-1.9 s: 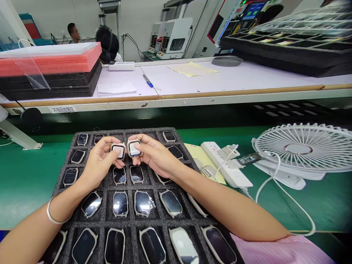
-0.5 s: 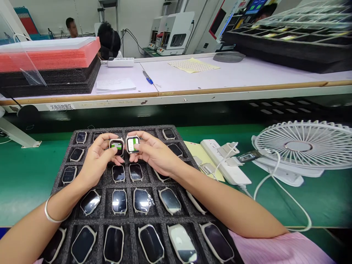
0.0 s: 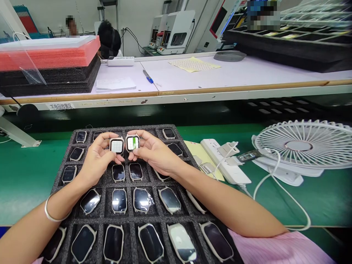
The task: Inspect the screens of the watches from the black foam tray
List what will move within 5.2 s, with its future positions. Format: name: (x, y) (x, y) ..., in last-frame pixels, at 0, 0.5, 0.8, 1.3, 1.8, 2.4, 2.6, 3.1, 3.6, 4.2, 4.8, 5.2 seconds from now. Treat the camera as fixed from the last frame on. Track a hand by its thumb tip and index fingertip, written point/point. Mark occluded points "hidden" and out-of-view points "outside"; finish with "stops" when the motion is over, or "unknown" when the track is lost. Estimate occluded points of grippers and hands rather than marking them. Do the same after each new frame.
silver-cased smartwatch: (117, 146) (115, 148) (114, 146) (116, 146) (116, 145) (117, 148) (117, 145) (118, 142) (118, 145) (117, 148) (122, 138) (131, 135)
silver-cased smartwatch: (133, 143) (133, 146) (132, 143) (135, 146) (135, 144) (136, 147) (136, 145) (135, 143) (135, 142) (136, 147) (151, 124) (150, 133)
left hand: (119, 152)/(116, 138) (121, 145)/(115, 141) (123, 149)/(114, 138) (121, 150)/(116, 138) (121, 149)/(117, 137) (120, 143)/(116, 141) (120, 145)/(117, 137) (122, 151)/(117, 134) (119, 144)/(116, 137) (117, 141)/(116, 140) (130, 147)/(122, 134) (131, 138)/(128, 126)
right hand: (132, 153)/(128, 135) (132, 140)/(128, 138) (131, 149)/(129, 135) (130, 149)/(129, 138) (130, 151)/(130, 137) (132, 141)/(131, 140) (130, 149)/(130, 139) (133, 155)/(131, 135) (133, 151)/(131, 135) (133, 139)/(131, 139) (145, 136)/(145, 115) (149, 136)/(147, 122)

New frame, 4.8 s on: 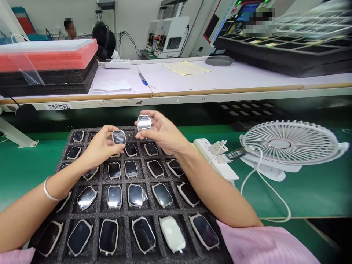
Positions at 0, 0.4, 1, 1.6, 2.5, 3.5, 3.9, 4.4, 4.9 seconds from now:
silver-cased smartwatch: (119, 137) (128, 134) (128, 134) hidden hidden hidden hidden hidden hidden
silver-cased smartwatch: (144, 122) (145, 132) stops
silver-cased smartwatch: (74, 153) (74, 153) (74, 152) (100, 135) (102, 141) stops
silver-cased smartwatch: hidden hidden (159, 131) (115, 132) (115, 141) stops
left hand: (126, 144)/(118, 132) (128, 137)/(124, 125) (79, 153)/(72, 153) (109, 136)/(108, 130) (110, 143)/(107, 135) stops
right hand: (140, 134)/(140, 115) (145, 135)/(143, 122) (156, 133)/(159, 129) (115, 132)/(114, 127) (119, 144)/(112, 135) stops

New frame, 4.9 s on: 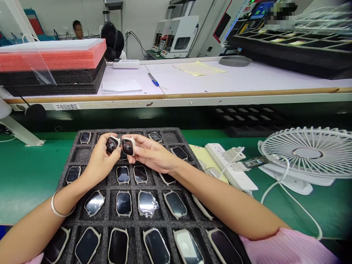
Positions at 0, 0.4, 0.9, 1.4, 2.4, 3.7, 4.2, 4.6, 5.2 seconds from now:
silver-cased smartwatch: (112, 144) (112, 145) (115, 142) (117, 144) (118, 145) (121, 148) (120, 147) (120, 144) (113, 182)
silver-cased smartwatch: (128, 146) (128, 147) (131, 144) (133, 142) (134, 144) (135, 146) (134, 145) (134, 143) (158, 210)
left hand: (120, 147)/(116, 137) (120, 148)/(117, 138) (120, 140)/(115, 133) (122, 146)/(116, 138) (123, 146)/(119, 139) (121, 147)/(122, 141) (123, 147)/(120, 140) (128, 151)/(122, 137) (120, 221)/(122, 137)
right hand: (132, 149)/(123, 139) (132, 149)/(124, 139) (131, 141)/(125, 135) (133, 148)/(128, 135) (132, 150)/(128, 138) (132, 150)/(129, 140) (132, 149)/(128, 139) (133, 150)/(128, 137) (162, 241)/(139, 202)

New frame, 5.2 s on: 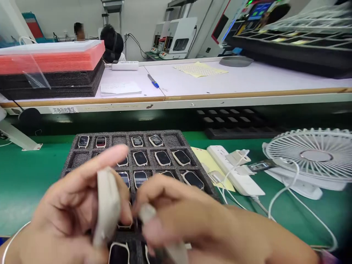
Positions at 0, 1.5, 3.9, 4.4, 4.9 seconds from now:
silver-cased smartwatch: (108, 205) hidden hidden (118, 148) (119, 148)
silver-cased smartwatch: (162, 235) hidden hidden (141, 148) (141, 150)

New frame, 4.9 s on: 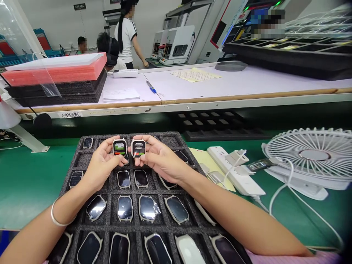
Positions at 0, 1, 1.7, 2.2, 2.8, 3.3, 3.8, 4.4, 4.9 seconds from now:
silver-cased smartwatch: (119, 147) (122, 150) (104, 75) (96, 30) (117, 137) (119, 147) (122, 150) hidden hidden
silver-cased smartwatch: (139, 148) (139, 148) (131, 72) (136, 22) (134, 137) (133, 147) (135, 150) (182, 137) hidden
left hand: (126, 156)/(120, 138) (122, 153)/(121, 141) (114, 94)/(101, 50) (116, 56)/outside (126, 147)/(118, 125) (127, 151)/(120, 139) (126, 151)/(122, 142) unknown
right hand: (138, 158)/(134, 140) (137, 157)/(134, 140) (134, 58)/(126, 55) (142, 52)/outside (138, 150)/(129, 127) (134, 152)/(128, 139) (133, 153)/(130, 142) (171, 146)/(161, 134) unknown

